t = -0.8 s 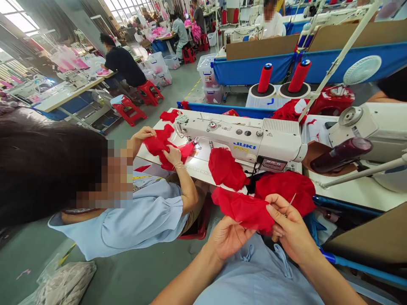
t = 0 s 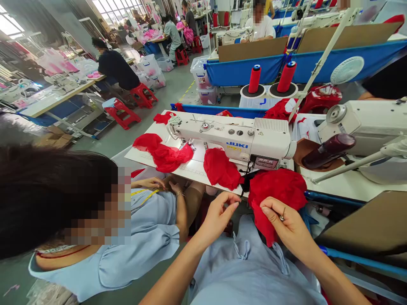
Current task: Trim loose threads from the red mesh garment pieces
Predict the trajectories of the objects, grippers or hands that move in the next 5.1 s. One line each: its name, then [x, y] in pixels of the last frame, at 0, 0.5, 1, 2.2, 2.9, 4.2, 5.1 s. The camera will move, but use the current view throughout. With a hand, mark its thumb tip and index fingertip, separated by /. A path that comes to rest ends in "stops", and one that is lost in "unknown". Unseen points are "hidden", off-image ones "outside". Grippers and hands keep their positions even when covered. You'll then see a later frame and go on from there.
red mesh garment piece: [265, 217] [258, 215] [260, 224] [261, 221] [261, 227] stops
thin thread-picking tool with wooden handle: [283, 213] [297, 215] [294, 225] [297, 220] hidden hidden hidden
left hand: [241, 205]/[242, 204] [249, 201]/[246, 207] [254, 209]/[251, 216] [256, 208]/[252, 210] [264, 212]/[260, 211] stops
right hand: [263, 207]/[262, 218] [270, 211]/[266, 205] [265, 216]/[261, 221] [271, 210]/[271, 213] [297, 220]/[284, 218] [278, 228]/[259, 209] [283, 230]/[261, 208]

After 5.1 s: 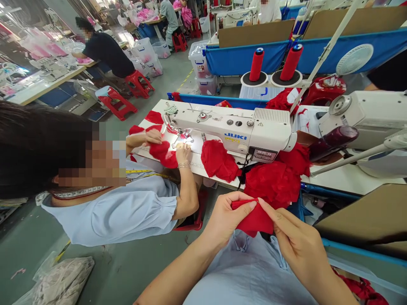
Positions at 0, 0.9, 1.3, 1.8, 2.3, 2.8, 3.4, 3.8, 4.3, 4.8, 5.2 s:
red mesh garment piece: [256, 218] [260, 222] [259, 223] [259, 222] [257, 221] [257, 224] stops
left hand: [260, 201]/[256, 205] [265, 204]/[260, 207] [266, 206]/[260, 208] [266, 206]/[263, 209] [263, 205]/[258, 205] [264, 204]/[257, 204] [267, 207]/[261, 205] stops
right hand: [279, 222]/[257, 200] [280, 218]/[267, 201] [286, 224]/[262, 202] [279, 222]/[261, 203] [268, 206]/[265, 207] [282, 209]/[271, 200] [289, 225]/[264, 204] [283, 225]/[261, 203] [275, 219]/[260, 204] [281, 225]/[262, 204] [270, 219]/[262, 205]

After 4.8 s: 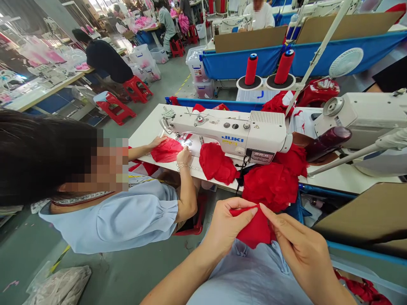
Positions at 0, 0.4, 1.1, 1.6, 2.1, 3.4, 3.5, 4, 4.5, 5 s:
red mesh garment piece: [256, 227] [256, 228] [256, 228] [255, 232] [252, 232] [254, 215] [258, 215] [255, 209] [247, 210] [247, 210]
left hand: [263, 210]/[259, 211] [264, 208]/[259, 209] [263, 208]/[260, 211] [262, 210]/[259, 213] [260, 210]/[254, 215] [259, 220]/[262, 212] [257, 217]/[260, 214] [256, 212]/[256, 213] [248, 213]/[240, 212] [237, 209]/[238, 211]
right hand: [278, 226]/[259, 206] [268, 220]/[260, 206] [271, 221]/[263, 206] [267, 222]/[260, 209] [286, 213]/[281, 199] [277, 223]/[277, 234] [279, 220]/[278, 229] [275, 213]/[279, 227] [298, 224]/[291, 234] [283, 224]/[284, 232]

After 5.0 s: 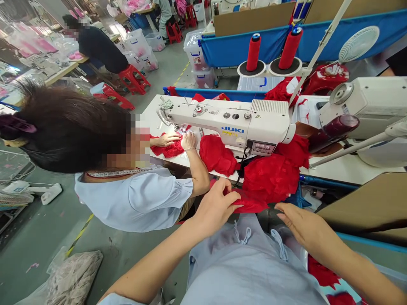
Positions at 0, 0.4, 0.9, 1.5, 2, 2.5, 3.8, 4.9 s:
red mesh garment piece: [247, 202] [260, 220] [225, 209] [225, 201] [255, 199] [257, 205] [252, 195] [256, 206]
thin thread-picking tool with wooden handle: hidden [317, 204] [353, 217] [313, 210] [278, 204] [271, 227] [288, 195] [292, 204]
left hand: [236, 201]/[237, 202] [253, 220]/[248, 216] [212, 197]/[208, 206] [226, 190]/[223, 195] [258, 220]/[249, 186] [248, 187]/[246, 191] [245, 190]/[245, 188] [259, 193]/[260, 195]
right hand: [282, 214]/[283, 223] [292, 195]/[310, 221] [327, 202]/[334, 222] [269, 213]/[264, 212] [260, 195]/[256, 195] [261, 189]/[271, 203] [267, 191]/[264, 193] [271, 198]/[261, 193]

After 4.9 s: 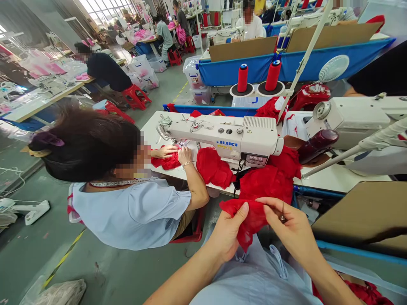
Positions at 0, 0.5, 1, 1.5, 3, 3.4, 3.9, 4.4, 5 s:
red mesh garment piece: [248, 217] [243, 210] [228, 198] [218, 177] [199, 156] [204, 167] stops
red mesh garment piece: hidden hidden hidden hidden [260, 189] [225, 205] [235, 197] [237, 202] [245, 200]
thin thread-picking tool with wooden handle: [282, 213] [280, 215] [353, 223] hidden [263, 231] [256, 215] [250, 210] [267, 223] [265, 215]
left hand: [251, 203]/[252, 205] [248, 200]/[250, 198] [220, 187]/[221, 184] [209, 170]/[209, 168] [187, 154]/[192, 152] [213, 186]/[214, 183] [236, 207]/[233, 187] [230, 197]/[235, 193] [222, 200]/[226, 202]
right hand: [263, 208]/[254, 204] [264, 205]/[261, 209] [324, 206]/[328, 219] [307, 255]/[302, 256] [272, 239]/[264, 233] [248, 192]/[238, 202] [238, 209]/[240, 189] [253, 193]/[249, 189] [266, 196]/[261, 194]

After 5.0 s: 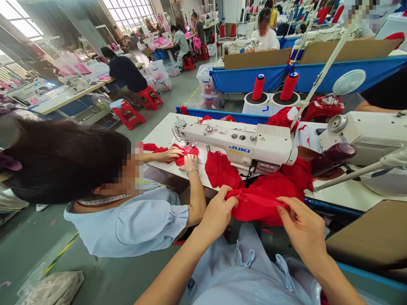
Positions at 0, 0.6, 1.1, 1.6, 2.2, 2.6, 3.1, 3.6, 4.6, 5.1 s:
red mesh garment piece: [256, 207] [254, 196] [255, 203] [261, 214] [249, 207] [252, 212] [248, 214] [246, 212] [249, 225] [247, 208]
thin thread-picking tool with wooden handle: [279, 225] [277, 216] [289, 215] [289, 217] [288, 219] [286, 221] [280, 225] [276, 226] [277, 219] [288, 216]
left hand: [233, 205]/[238, 207] [251, 197]/[256, 192] [246, 201]/[260, 200] [252, 205]/[254, 200] [257, 203]/[250, 195] [249, 195]/[248, 196] [246, 188]/[243, 196] [244, 186]/[245, 196] [248, 192]/[249, 202] [237, 183]/[238, 189]
right hand: [280, 205]/[275, 203] [256, 208]/[258, 205] [266, 204]/[266, 205] [278, 193]/[280, 203] [265, 211]/[266, 206] [268, 211]/[265, 211] [261, 215]/[265, 227] [256, 217]/[266, 234] [259, 210]/[266, 226] [266, 206]/[264, 207]

